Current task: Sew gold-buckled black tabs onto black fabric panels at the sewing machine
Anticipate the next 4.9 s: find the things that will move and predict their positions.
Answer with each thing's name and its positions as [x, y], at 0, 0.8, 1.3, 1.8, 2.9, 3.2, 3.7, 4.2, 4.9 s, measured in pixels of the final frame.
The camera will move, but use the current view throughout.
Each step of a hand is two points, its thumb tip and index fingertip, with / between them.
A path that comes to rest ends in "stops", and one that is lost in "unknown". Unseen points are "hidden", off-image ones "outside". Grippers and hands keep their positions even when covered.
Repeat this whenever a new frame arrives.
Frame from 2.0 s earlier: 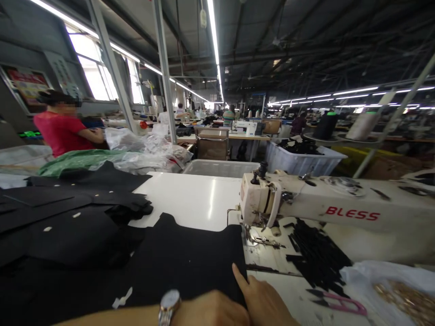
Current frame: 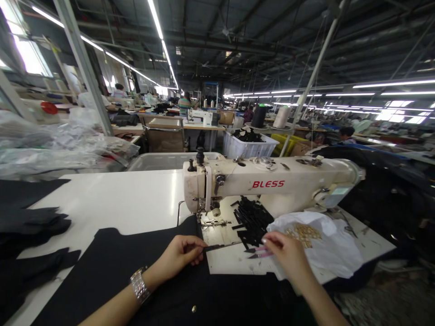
small black tab: [211, 247] [207, 247] [199, 241] [199, 241] [197, 245] [198, 245] [197, 243] [203, 245] [200, 243]
gold buckle: hidden [261, 232] [204, 240] [203, 241] [194, 246] [194, 246] [197, 243] [203, 246] [194, 245]
left hand: [207, 248]/[208, 249] [205, 247]/[204, 250] [199, 240]/[199, 245] [201, 239]/[196, 242] [194, 246]/[189, 246] [196, 247]/[190, 243] [196, 245]/[185, 234] [198, 250]/[206, 248] [197, 246]/[198, 246]
right hand: [265, 238]/[261, 240] [264, 231]/[261, 227] [204, 239]/[203, 235] [199, 240]/[200, 239] [198, 247]/[200, 249] [198, 248]/[200, 247] [198, 245]/[200, 247] [203, 241]/[208, 251] [203, 245]/[199, 242]

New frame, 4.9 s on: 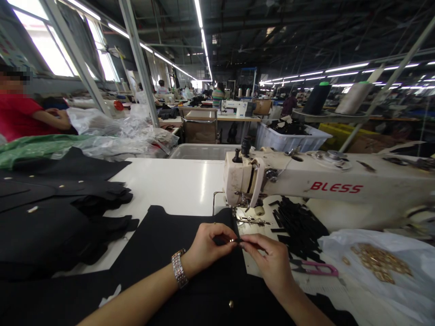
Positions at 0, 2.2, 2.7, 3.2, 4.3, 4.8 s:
black fabric panel: [199, 292] [202, 265] [205, 266] [205, 264] [207, 258] [205, 260]
left hand: [236, 244]/[236, 243] [229, 216]/[231, 219] [229, 213]/[232, 216] stops

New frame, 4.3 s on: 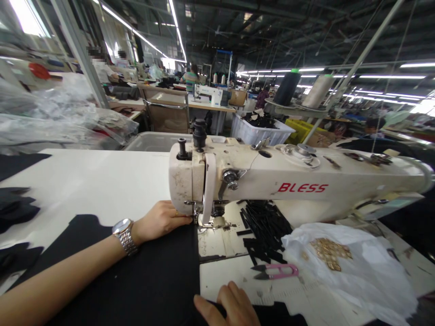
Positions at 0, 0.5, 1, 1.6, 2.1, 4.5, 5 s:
black fabric panel: [150, 292] [145, 295] [119, 302] outside [127, 129] hidden hidden
small black tab: hidden hidden [177, 214] [127, 213] [74, 211] hidden hidden
left hand: [187, 221]/[192, 222] [188, 221]/[192, 223] [168, 221]/[174, 222] outside unknown

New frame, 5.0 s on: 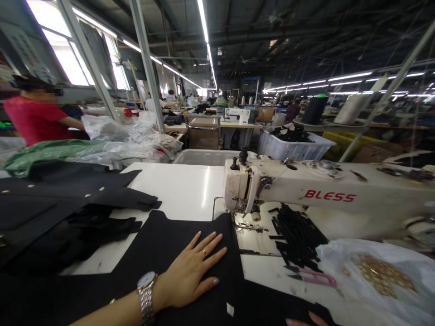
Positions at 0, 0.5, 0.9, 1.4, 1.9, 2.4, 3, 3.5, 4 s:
black fabric panel: [184, 285] [187, 288] [185, 284] [192, 291] stops
small black tab: hidden hidden [281, 240] [250, 260] [251, 263] [244, 247] [239, 247] [238, 242] [242, 244]
gold buckle: hidden hidden hidden hidden [347, 270] [261, 242] [242, 246] [239, 246] [244, 244]
left hand: [217, 281]/[229, 249] [224, 274]/[232, 266] [239, 260]/[239, 265] [251, 260]/[248, 265] [252, 264]/[248, 267] [244, 246]/[239, 252] [239, 244]/[232, 250] [239, 240]/[232, 248] [240, 248]/[245, 245]

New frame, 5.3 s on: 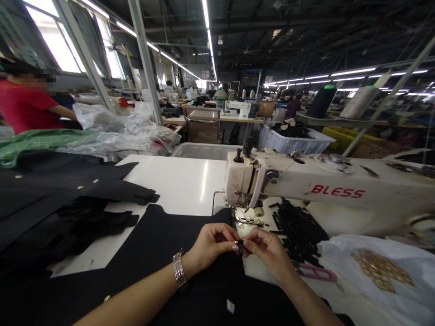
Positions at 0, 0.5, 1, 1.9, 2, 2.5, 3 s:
black fabric panel: [192, 292] [192, 292] [192, 292] [195, 272] [196, 271] [197, 268] [197, 266]
left hand: [239, 248]/[231, 246] [240, 245]/[229, 240] [242, 246]/[232, 236] [229, 222]/[227, 223] [229, 223]/[228, 224] [223, 223]/[227, 224] [223, 223]/[225, 226]

